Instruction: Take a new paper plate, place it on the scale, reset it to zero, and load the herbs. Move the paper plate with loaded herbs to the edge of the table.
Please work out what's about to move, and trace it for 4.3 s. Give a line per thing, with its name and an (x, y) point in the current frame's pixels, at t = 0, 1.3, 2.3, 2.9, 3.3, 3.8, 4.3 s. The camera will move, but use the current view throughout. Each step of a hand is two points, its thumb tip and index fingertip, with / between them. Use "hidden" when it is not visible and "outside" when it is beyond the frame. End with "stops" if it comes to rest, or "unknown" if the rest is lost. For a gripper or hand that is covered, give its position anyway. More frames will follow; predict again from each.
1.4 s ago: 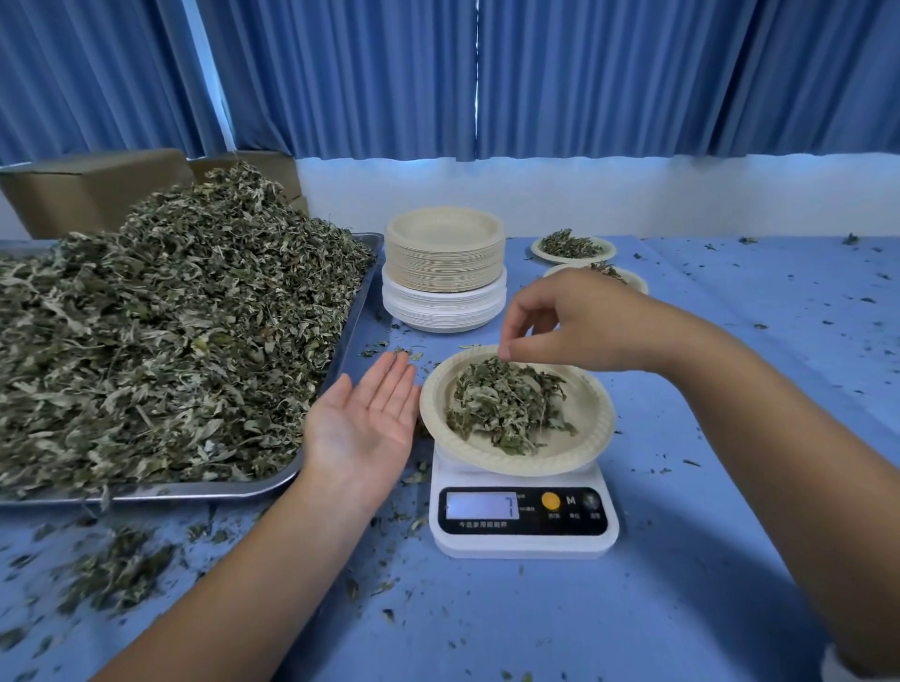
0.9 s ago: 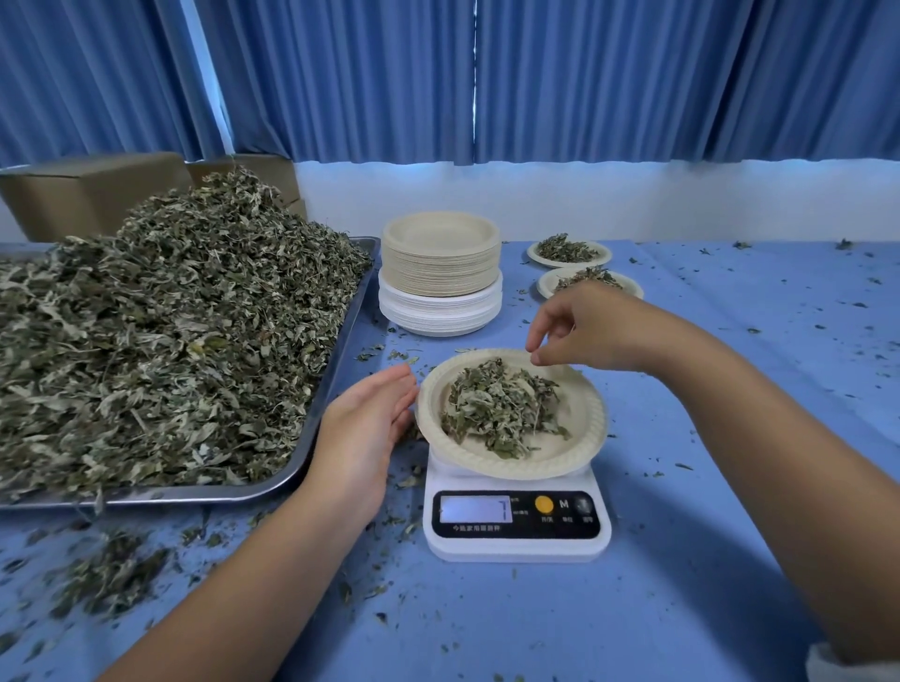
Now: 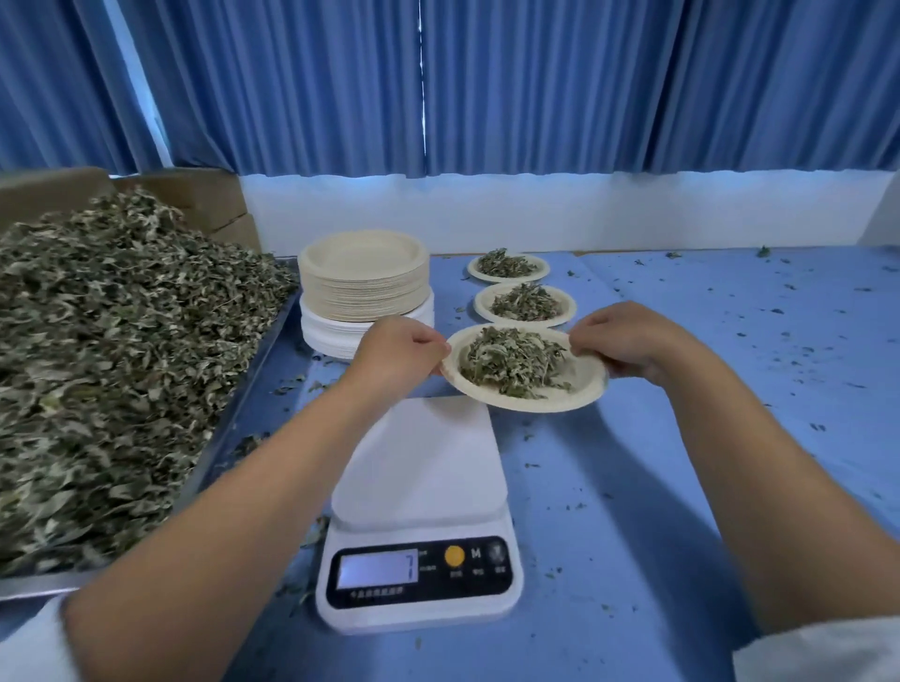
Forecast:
beige paper plate with herbs: (523, 368) (559, 362) (541, 364) stops
beige paper plate: (363, 257) (363, 257) (357, 254) (359, 221) (433, 325) (423, 414) (422, 441)
left hand: (440, 349)/(445, 365) (489, 359)/(497, 356) (331, 279)/(347, 274) (326, 245)/(347, 251) (370, 364)/(389, 353) (348, 423)/(369, 390) (322, 421)/(344, 390)
right hand: (580, 349)/(572, 348) (620, 355)/(621, 352) (392, 267)/(385, 274) (391, 252)/(381, 256) (499, 313)/(487, 319) (488, 383)/(496, 397) (490, 401)/(524, 425)

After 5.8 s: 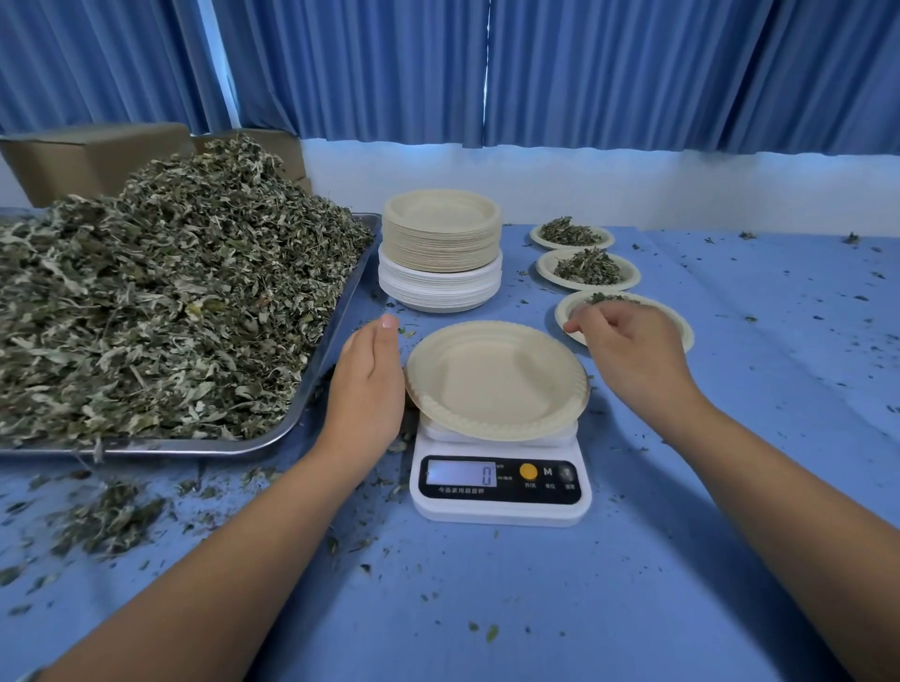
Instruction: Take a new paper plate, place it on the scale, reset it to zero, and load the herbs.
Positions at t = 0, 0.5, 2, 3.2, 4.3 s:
bunch of dried herbs: hidden hidden (257, 295) (464, 309) (498, 384)
left hand: (385, 315)/(414, 328) (345, 343)/(386, 343) (338, 344)/(384, 322) (334, 330)/(383, 310) (330, 332)/(381, 317)
right hand: (583, 312)/(580, 339) (339, 314)/(331, 308) (235, 305)/(240, 289) (433, 310)/(434, 291) (463, 354)/(471, 350)

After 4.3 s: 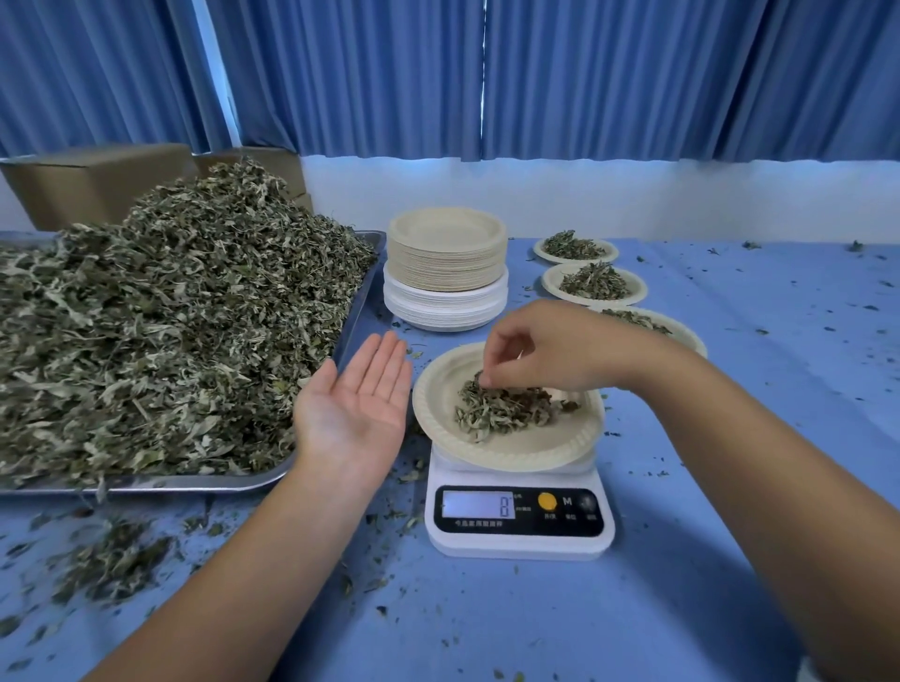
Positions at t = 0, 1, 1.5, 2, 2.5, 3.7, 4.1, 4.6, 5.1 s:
bunch of dried herbs: hidden hidden (265, 363) (261, 307) (434, 338) (489, 372) (489, 372) (489, 372) hidden
left hand: (338, 357)/(390, 340) (357, 379)/(380, 357) (350, 369)/(385, 353) (348, 371)/(391, 347) (350, 371)/(394, 352) (354, 369)/(398, 355) stops
right hand: (476, 379)/(483, 375) (276, 426)/(241, 368) (261, 376)/(253, 351) (253, 324)/(258, 303) (430, 350)/(425, 329) (485, 338)/(473, 335) (488, 332)/(476, 329) (493, 330)/(464, 324) (517, 354)/(472, 381)

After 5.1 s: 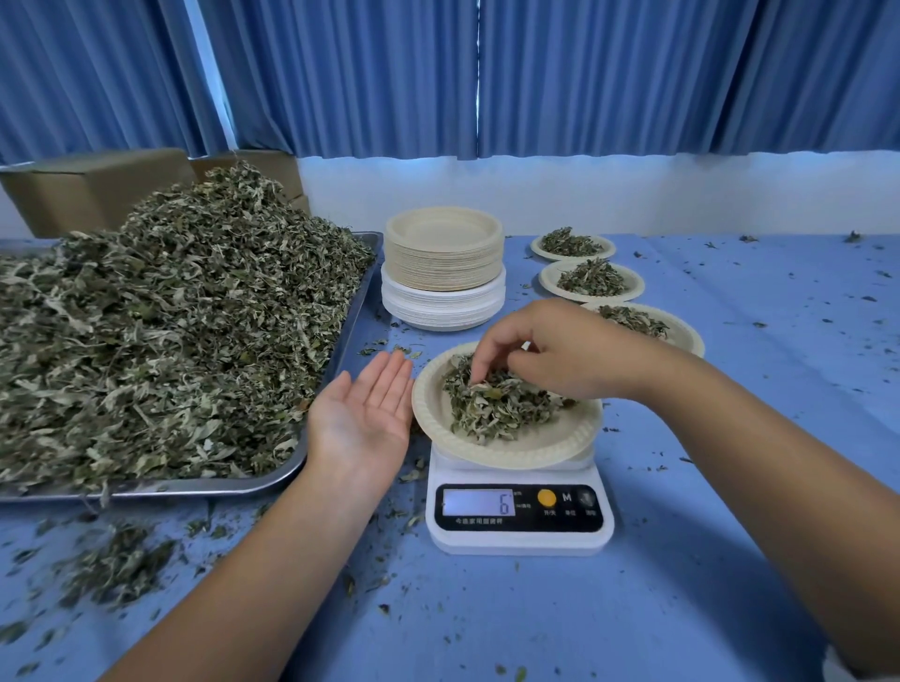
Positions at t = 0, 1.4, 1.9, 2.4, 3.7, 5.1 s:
bunch of dried herbs: hidden hidden hidden hidden (481, 349) (534, 387)
left hand: (357, 368)/(401, 355) (358, 369)/(401, 357) (360, 374)/(405, 360) (362, 370)/(380, 350) (357, 369)/(401, 354) (355, 370)/(398, 356)
right hand: (514, 352)/(470, 380) (518, 340)/(484, 369) (460, 331)/(431, 351) (259, 432)/(233, 382) (477, 348)/(479, 334) (502, 361)/(502, 358)

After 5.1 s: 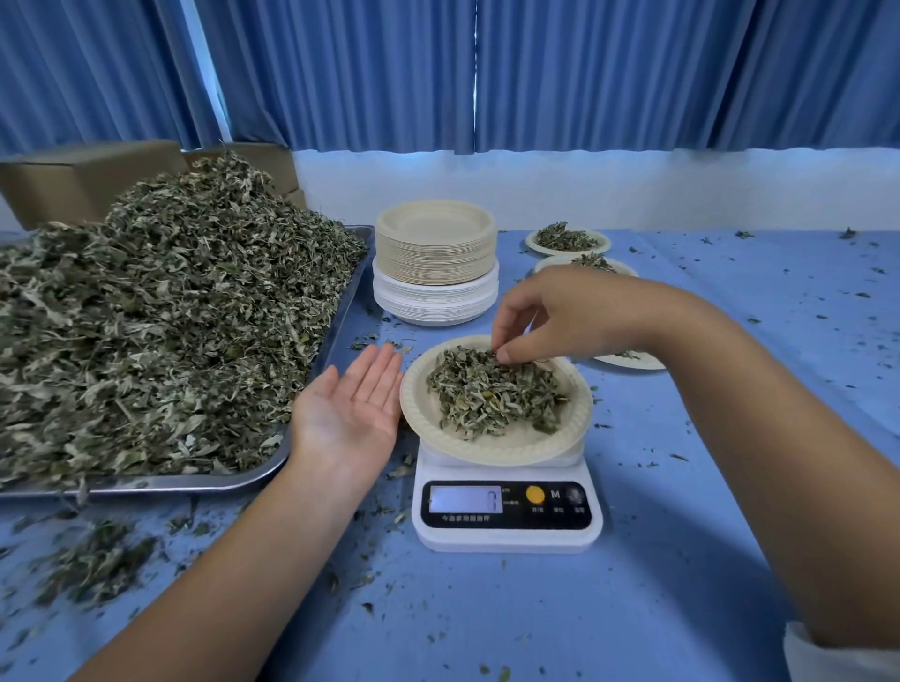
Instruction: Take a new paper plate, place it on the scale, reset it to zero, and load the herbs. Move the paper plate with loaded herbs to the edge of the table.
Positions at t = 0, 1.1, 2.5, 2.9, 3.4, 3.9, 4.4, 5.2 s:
beige paper plate: (495, 399) (496, 400) (601, 270) (602, 277) stops
beige paper plate: (435, 224) (435, 224) (435, 224) (435, 224) (435, 224) (435, 224) (431, 221) (517, 245)
left hand: (343, 364)/(387, 350) (408, 372)/(416, 363) (549, 276)/(545, 260) (545, 282)/(541, 261) (545, 260)/(537, 243) (458, 209)/(465, 193) (411, 232)/(424, 246) (474, 264)/(494, 254)
right hand: (491, 356)/(491, 352) (555, 356)/(556, 354) (655, 267)/(659, 267) (656, 285)/(659, 283) (662, 249)/(662, 240) (483, 221)/(473, 213) (456, 236)/(447, 246) (575, 250)/(569, 243)

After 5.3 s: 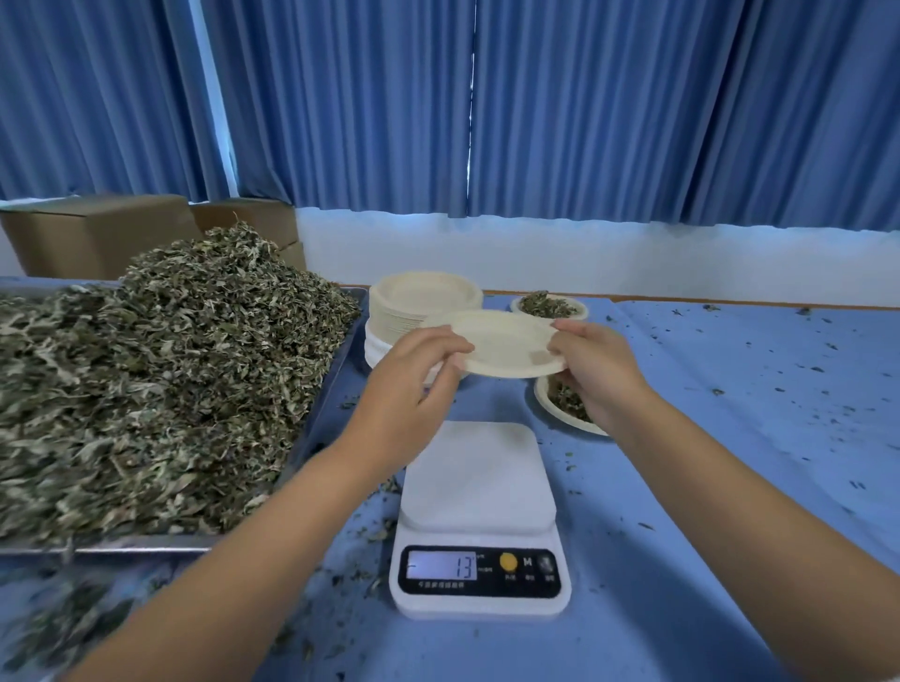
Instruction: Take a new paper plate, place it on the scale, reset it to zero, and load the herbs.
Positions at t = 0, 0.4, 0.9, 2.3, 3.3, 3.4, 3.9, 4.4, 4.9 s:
beige paper plate: (495, 343) (471, 424) (474, 460) (472, 471) stops
bunch of dried herbs: hidden hidden hidden hidden hidden hidden hidden (235, 460) (235, 423)
left hand: (451, 355)/(471, 345) (395, 404)/(405, 386) (391, 438)/(401, 410) (348, 434)/(371, 421) (337, 429)/(369, 419) (328, 432)/(367, 422) (324, 426)/(366, 414) (337, 427)/(340, 404) (324, 418)/(360, 407)
right hand: (554, 345)/(545, 328) (536, 398)/(531, 383) (533, 416)/(537, 417) (541, 400)/(537, 408) (503, 397)/(507, 438) (438, 390)/(438, 418) (252, 447)/(245, 394) (230, 487)/(218, 446) (227, 436)/(221, 403)

